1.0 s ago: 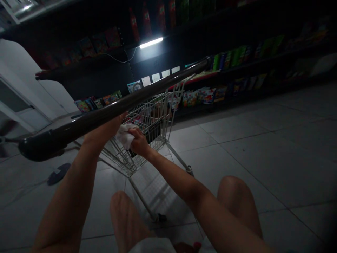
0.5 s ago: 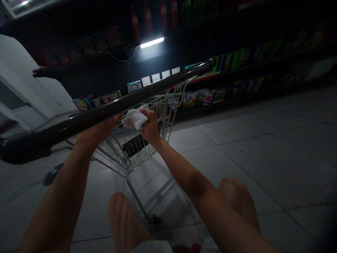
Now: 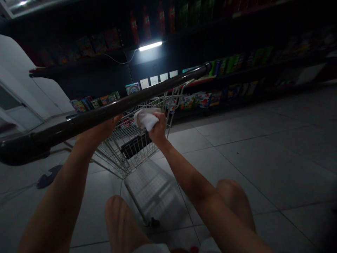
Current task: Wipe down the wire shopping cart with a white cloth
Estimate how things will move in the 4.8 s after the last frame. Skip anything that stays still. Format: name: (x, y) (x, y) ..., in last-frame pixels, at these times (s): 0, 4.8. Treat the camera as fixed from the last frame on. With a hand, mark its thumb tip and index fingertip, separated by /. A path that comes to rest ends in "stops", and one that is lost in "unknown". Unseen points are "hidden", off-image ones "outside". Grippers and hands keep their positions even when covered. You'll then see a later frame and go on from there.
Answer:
white cloth: (146, 119) (195, 110)
right hand: (145, 124)/(143, 121) (186, 118)/(186, 112)

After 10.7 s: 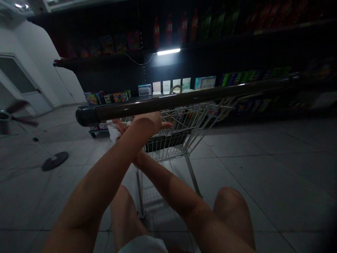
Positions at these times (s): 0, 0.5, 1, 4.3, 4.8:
white cloth: hidden hidden (225, 103) (285, 85) (251, 82)
wire shopping cart: hidden (165, 128) (172, 126) (183, 125) (183, 124)

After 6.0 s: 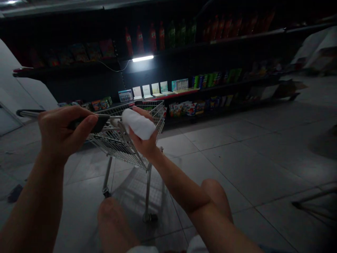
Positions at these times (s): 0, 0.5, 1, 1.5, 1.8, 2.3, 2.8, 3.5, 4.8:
white cloth: (138, 124) (113, 133) (137, 162) (131, 160) (130, 149) (140, 172) (135, 175) (139, 141) (122, 130)
left hand: (94, 117)/(95, 122) (89, 111)/(97, 122) unknown
right hand: (128, 131)/(131, 115) (115, 137)/(112, 119) (137, 162)/(133, 157) (132, 163)/(128, 154) (129, 153)/(130, 141) (141, 170)/(136, 166) (137, 174)/(133, 172) (132, 144)/(133, 140) (125, 134)/(122, 129)

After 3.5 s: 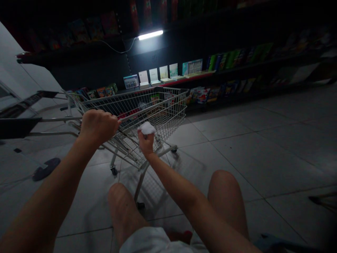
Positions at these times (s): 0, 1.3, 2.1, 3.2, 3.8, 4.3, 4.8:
white cloth: (147, 129) (129, 116) (140, 148) (144, 162) (139, 125) (149, 138) (154, 139)
wire shopping cart: (136, 123) (132, 125) (130, 129) stops
left hand: (119, 121)/(111, 124) (117, 123)/(110, 127) (119, 124)/(110, 132) (120, 123)/(112, 129) (121, 123)/(112, 129) (121, 119)/(112, 127) (151, 112)/(141, 117)
right hand: (139, 131)/(140, 128) (132, 120)/(129, 115) (139, 149)/(137, 147) (146, 162)/(146, 164) (140, 128)/(135, 126) (150, 140)/(146, 138) (156, 140)/(152, 140)

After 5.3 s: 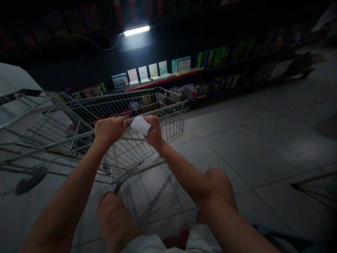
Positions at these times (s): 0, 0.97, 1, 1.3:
white cloth: (141, 126) (168, 111) (169, 111) (148, 119)
wire shopping cart: (113, 134) (111, 138) stops
left hand: (129, 121)/(120, 124) (125, 125)/(116, 130) (125, 125)/(116, 130) (123, 128)/(114, 132)
right hand: (143, 131)/(139, 126) (162, 112)/(164, 107) (164, 110)/(165, 106) (145, 123)/(146, 115)

